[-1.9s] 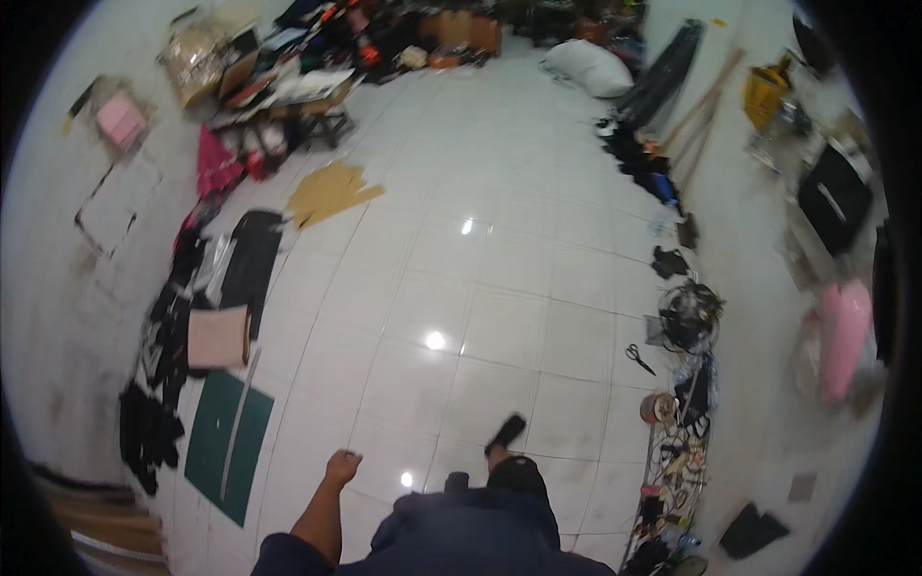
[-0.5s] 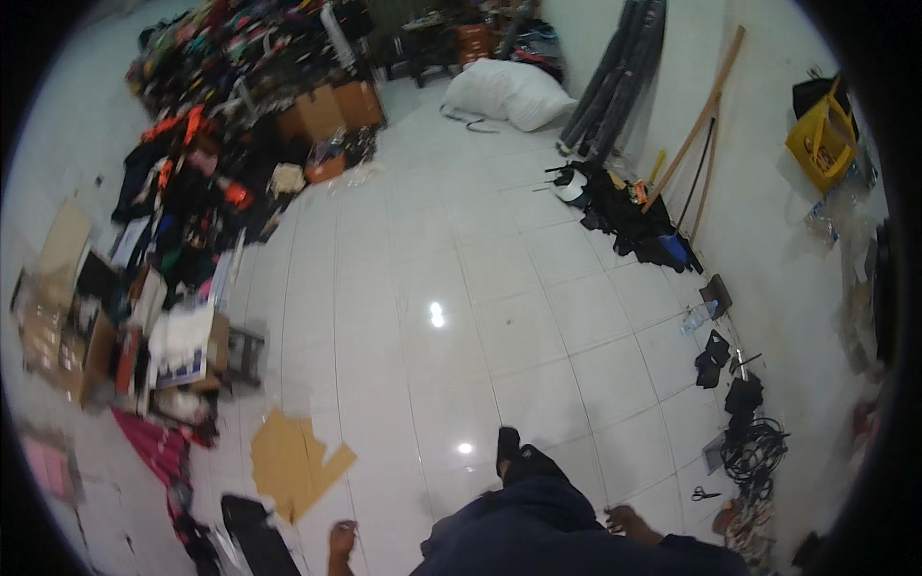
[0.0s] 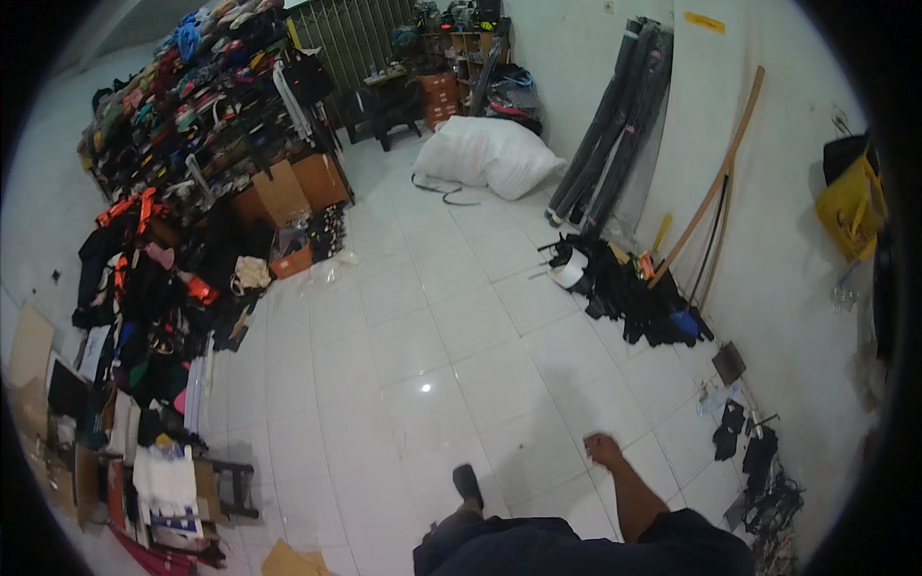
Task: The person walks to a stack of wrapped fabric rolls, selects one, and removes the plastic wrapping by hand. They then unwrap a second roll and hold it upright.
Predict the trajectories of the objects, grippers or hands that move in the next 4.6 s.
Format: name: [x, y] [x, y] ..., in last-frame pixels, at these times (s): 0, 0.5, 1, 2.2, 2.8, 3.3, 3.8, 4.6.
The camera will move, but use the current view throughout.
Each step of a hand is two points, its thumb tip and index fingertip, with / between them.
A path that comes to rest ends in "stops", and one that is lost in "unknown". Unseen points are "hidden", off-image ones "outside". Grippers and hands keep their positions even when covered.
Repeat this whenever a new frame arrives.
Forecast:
wrapped gray fabric roll with blue label: [596, 130] [596, 130] [596, 130] [631, 106] [609, 88] [572, 69] [555, 65] [554, 64]
left hand: outside [346, 346]/[344, 349] [406, 286]/[404, 293] [491, 152]/[488, 156] [534, 85]/[537, 87] [557, 57]/[564, 60] [546, 58]/[557, 61] [545, 58]/[557, 62]
right hand: [583, 442]/[586, 445] [570, 461]/[574, 470] [574, 236]/[578, 244] [611, 95]/[629, 100] [576, 86]/[595, 89] [601, 63]/[616, 61] [646, 39]/[646, 30] [645, 40]/[646, 39]

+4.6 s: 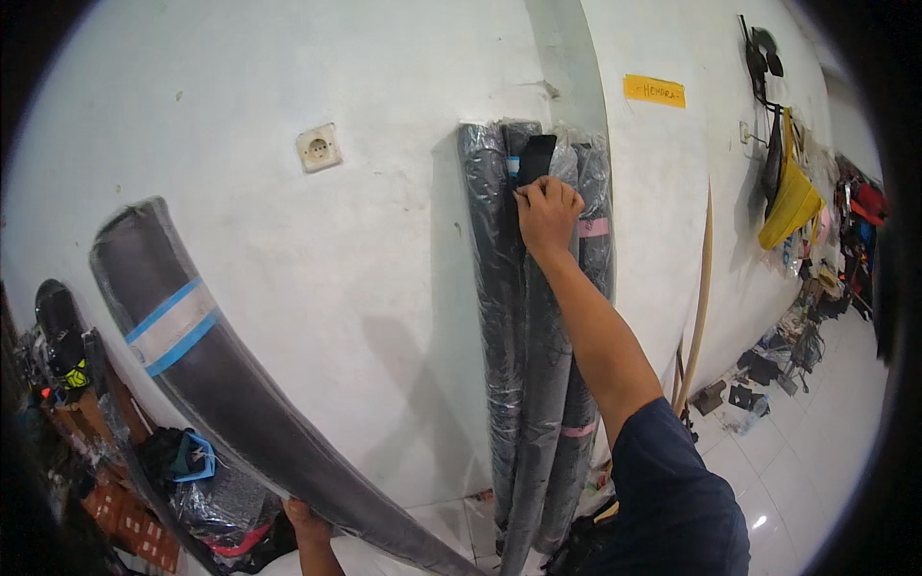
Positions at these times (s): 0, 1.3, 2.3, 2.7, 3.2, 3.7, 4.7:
wrapped gray fabric roll with blue label: [267, 439] [318, 409] [309, 445] [308, 470] [361, 464] [332, 452] [298, 477]
left hand: [287, 500]/[298, 456] [337, 450]/[337, 430] [370, 448]/[344, 426] [251, 366]/[297, 322] [295, 310]/[293, 296] [271, 345]/[269, 322] [196, 385]/[277, 334]
right hand: [519, 195]/[525, 191] [443, 225]/[460, 199] [295, 335]/[308, 261] [313, 378]/[334, 312] [388, 425]/[393, 401] [357, 471]/[380, 397] [346, 424]/[339, 406]

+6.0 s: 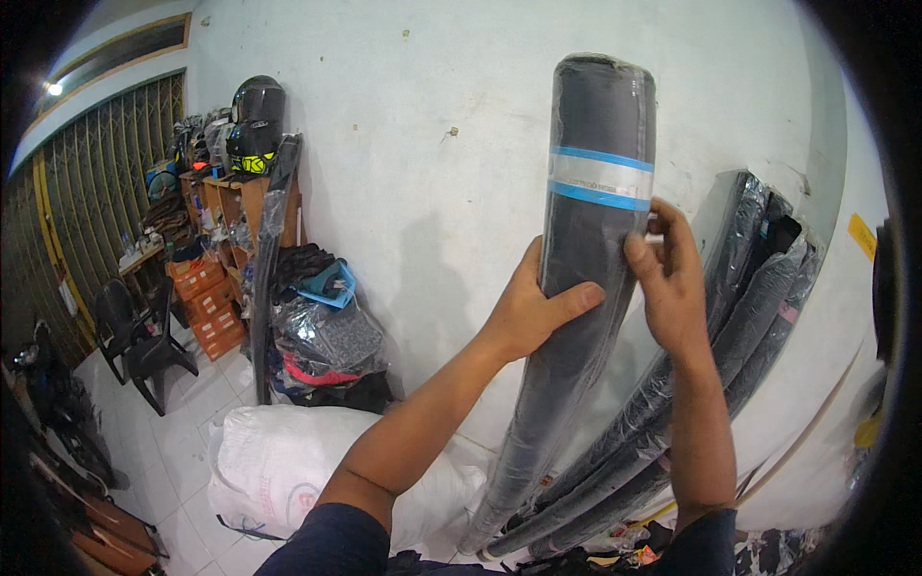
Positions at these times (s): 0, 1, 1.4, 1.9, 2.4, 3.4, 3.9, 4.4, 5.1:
wrapped gray fabric roll with blue label: [576, 324] [613, 333] [624, 333] [633, 344] [628, 354] [591, 324] [595, 317] [603, 296] [592, 287]
black fabric roll in torn plastic wrap: [735, 338] [735, 338] [735, 338] [735, 338] [735, 338] [735, 338] [738, 379] [719, 369] [718, 358]
left hand: [600, 289]/[577, 243] [625, 290]/[606, 250] [651, 291]/[616, 250] [657, 291]/[614, 249] [658, 279]/[612, 241] [603, 293]/[551, 243] [604, 274]/[565, 238] [624, 260]/[585, 230] [607, 259]/[571, 228]
right hand: [636, 235]/[639, 211] [668, 249]/[684, 239] [682, 263]/[689, 249] [684, 261]/[694, 242] [683, 250]/[697, 235] [768, 244]/[804, 241] [787, 265]/[812, 260] [795, 274]/[817, 255] [773, 239]/[797, 221]

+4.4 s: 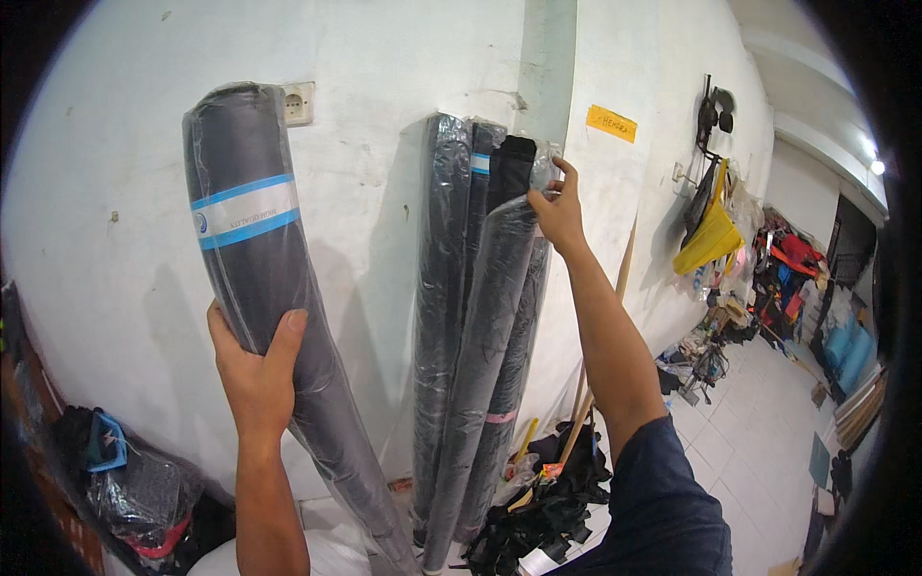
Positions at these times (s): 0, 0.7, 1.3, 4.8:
wrapped gray fabric roll with blue label: [295, 360] [277, 356] [279, 363] [276, 366]
left hand: [292, 310]/[241, 288] [272, 318]/[225, 296] [256, 310]/[215, 296] [212, 255]/[264, 245]
right hand: [532, 193]/[553, 163] [490, 170]/[517, 140] [573, 196]/[589, 158] unknown

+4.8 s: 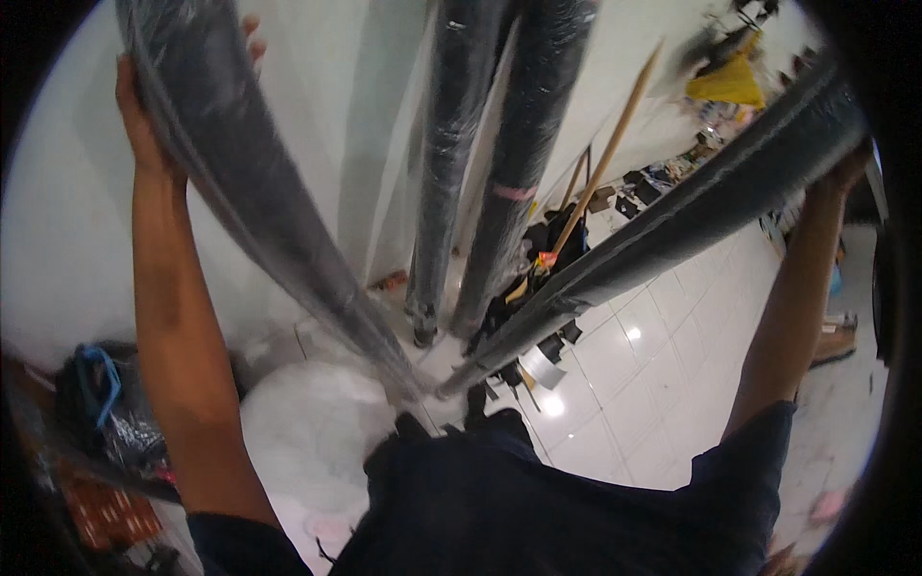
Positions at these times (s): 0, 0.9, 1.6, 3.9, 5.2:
wrapped gray fabric roll with blue label: [252, 187] [192, 236] [239, 226] [411, 149] [454, 225]
black fabric roll in torn plastic wrap: hidden [680, 159] [697, 180] [729, 208] [756, 340]
left hand: [123, 65]/[210, 25] [143, 237]/[204, 148] [340, 287]/[258, 236] [430, 114]/[360, 86] [607, 468]/[589, 410]

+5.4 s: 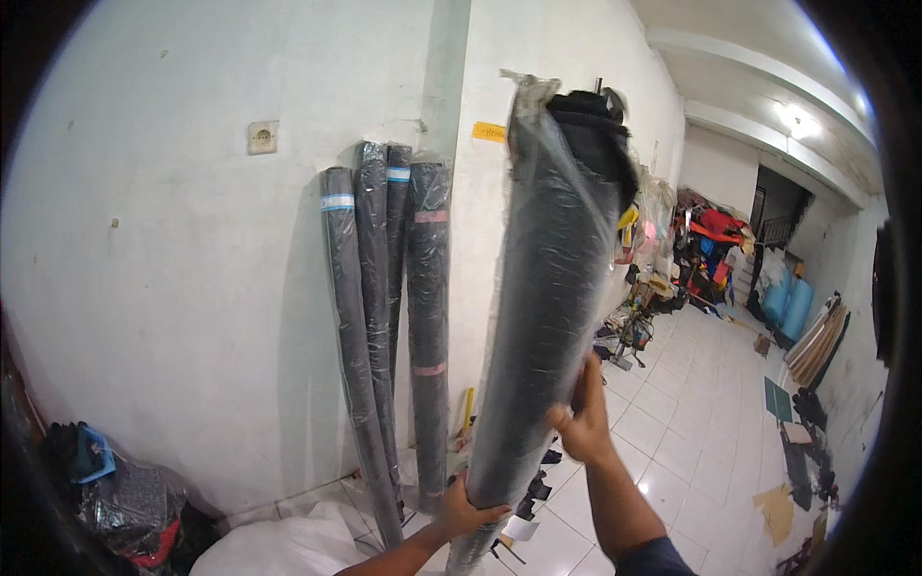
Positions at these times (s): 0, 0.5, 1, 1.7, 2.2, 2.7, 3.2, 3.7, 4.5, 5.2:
black fabric roll in torn plastic wrap: [533, 353] [530, 347] [547, 375] [478, 388] [472, 376] [467, 364] [473, 379] [534, 372] [529, 359] [493, 396]
left hand: [507, 508]/[473, 472] [505, 486]/[464, 441] [558, 226]/[482, 193] [500, 169]/[455, 156] unknown
right hand: [548, 410]/[574, 337] [607, 195]/[612, 176] [582, 150]/[565, 156] [500, 227]/[488, 230] unknown

